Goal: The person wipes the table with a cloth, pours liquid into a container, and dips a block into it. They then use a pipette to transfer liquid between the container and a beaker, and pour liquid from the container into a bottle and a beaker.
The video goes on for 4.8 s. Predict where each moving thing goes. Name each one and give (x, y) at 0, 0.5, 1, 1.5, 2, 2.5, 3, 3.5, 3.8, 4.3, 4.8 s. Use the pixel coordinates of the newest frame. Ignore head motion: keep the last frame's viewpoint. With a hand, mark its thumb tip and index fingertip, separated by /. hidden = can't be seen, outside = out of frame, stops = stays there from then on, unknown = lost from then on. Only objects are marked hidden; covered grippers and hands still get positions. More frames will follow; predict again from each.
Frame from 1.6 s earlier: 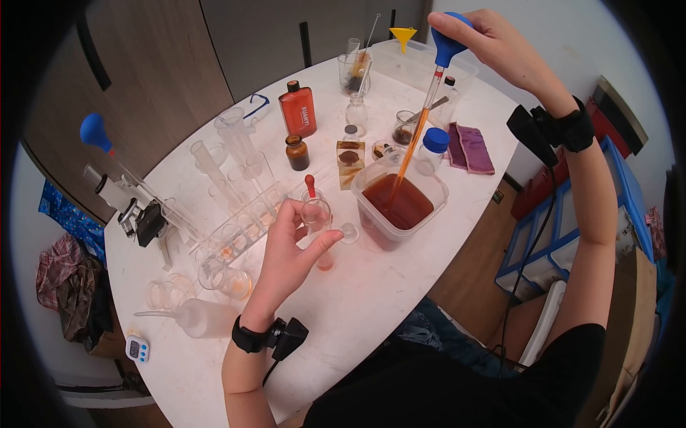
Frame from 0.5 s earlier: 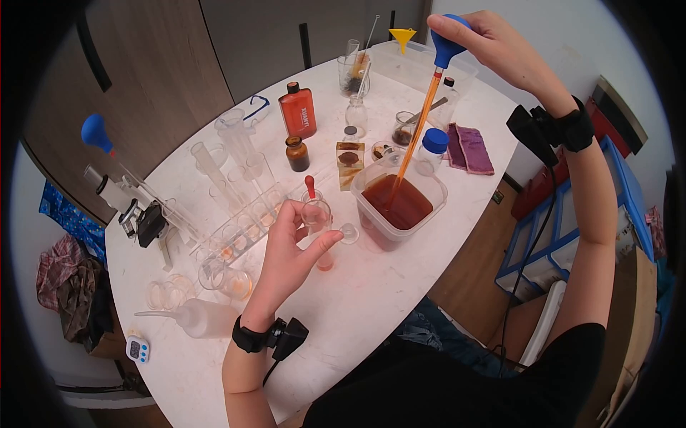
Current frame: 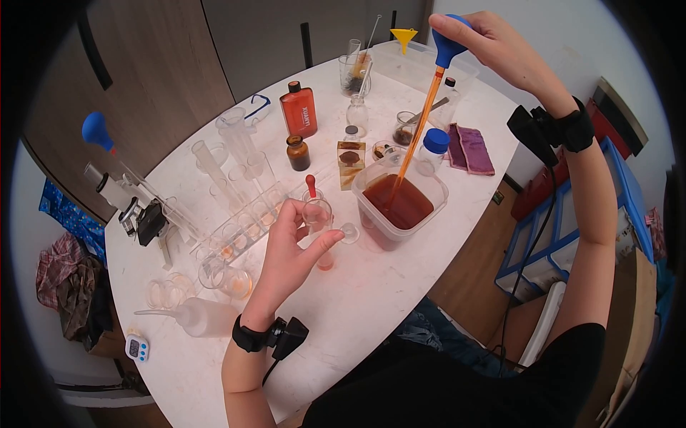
long glass pipette with blue bulb: (427, 110) (427, 110) (431, 101) (434, 98) (439, 89) (443, 98) (446, 99) (442, 98) (460, 65) (448, 97) (490, 62)
large glass test tube with orange liquid: (320, 236) (321, 237) (323, 237) (322, 238) (323, 239) (323, 239) (322, 239) (321, 239) (321, 239) (320, 238) (338, 225)
right hand: (436, 32)/(458, 53) (438, 31)/(461, 52) (430, 29)/(465, 62) (431, 24)/(460, 51) (439, 18)/(462, 38) (442, 33)/(465, 47) (454, 36)/(455, 38) (432, 33)/(444, 38) outside (437, 26)/(447, 32) unknown

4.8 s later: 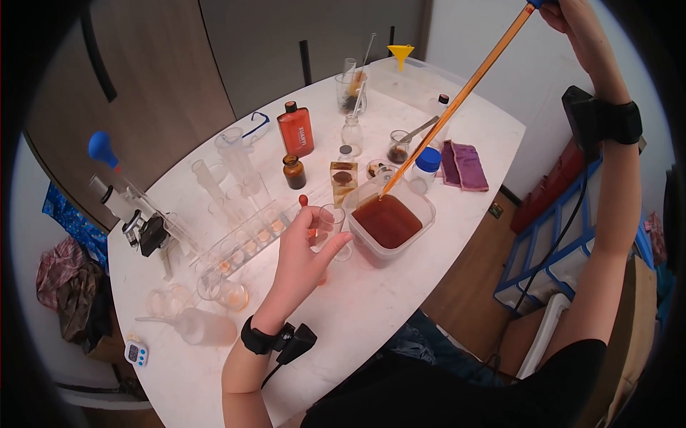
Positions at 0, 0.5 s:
long glass pipette with blue bulb: (473, 82) (450, 65)
left hand: (348, 236)/(329, 223) (364, 229)/(343, 214)

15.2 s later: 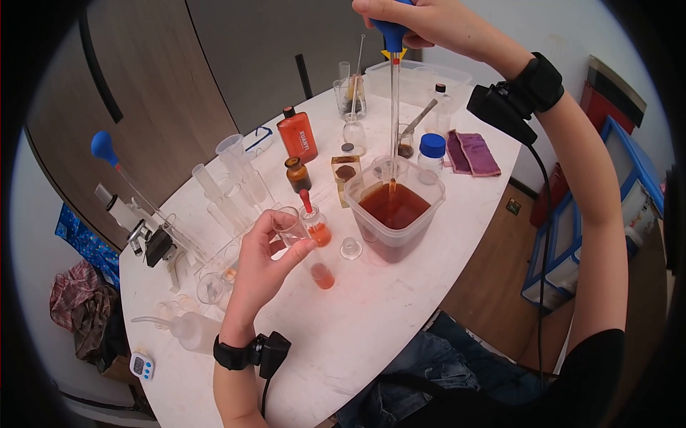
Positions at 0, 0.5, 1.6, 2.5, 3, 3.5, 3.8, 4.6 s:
long glass pipette with blue bulb: (396, 98) (397, 98) (397, 101) (399, 83) (398, 92) (403, 91) (402, 91) (400, 96)
right hand: (353, 8)/(382, 36) (355, 7)/(384, 36) (353, 9)/(393, 37) outside/(401, 33) outside/(408, 27) outside/(411, 26) outside/(414, 27) outside/(388, 27)

